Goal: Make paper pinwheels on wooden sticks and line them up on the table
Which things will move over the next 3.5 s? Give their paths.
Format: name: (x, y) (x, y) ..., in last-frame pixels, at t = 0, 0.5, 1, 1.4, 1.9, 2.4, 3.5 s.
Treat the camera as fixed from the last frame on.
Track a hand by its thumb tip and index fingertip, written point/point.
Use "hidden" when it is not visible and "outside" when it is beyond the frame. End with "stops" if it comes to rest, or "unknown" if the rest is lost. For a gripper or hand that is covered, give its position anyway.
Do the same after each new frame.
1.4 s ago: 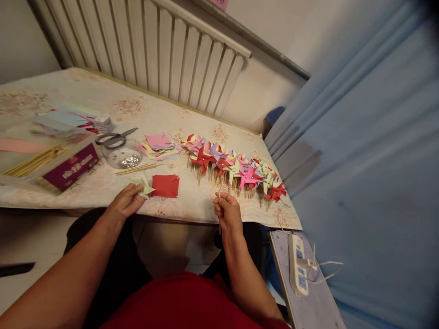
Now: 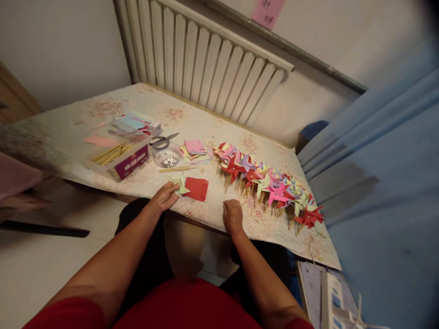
light green paper pinwheel: (182, 187) (182, 189) (179, 190) (180, 191) (207, 201) (203, 214) (210, 216)
thin wooden stick: hidden hidden hidden hidden (237, 210) (227, 214) (221, 217)
left hand: (182, 185)/(183, 181) (182, 186)/(180, 182) (181, 189)/(178, 185) (181, 191)/(177, 188) (207, 201)/(205, 201) (211, 211)/(204, 212) (215, 217)/(210, 213)
right hand: (226, 204)/(223, 204) (227, 207)/(225, 207) (231, 208)/(226, 207) (236, 213)/(231, 212) (239, 213)/(237, 209) (228, 218)/(228, 213) (220, 223)/(221, 217)

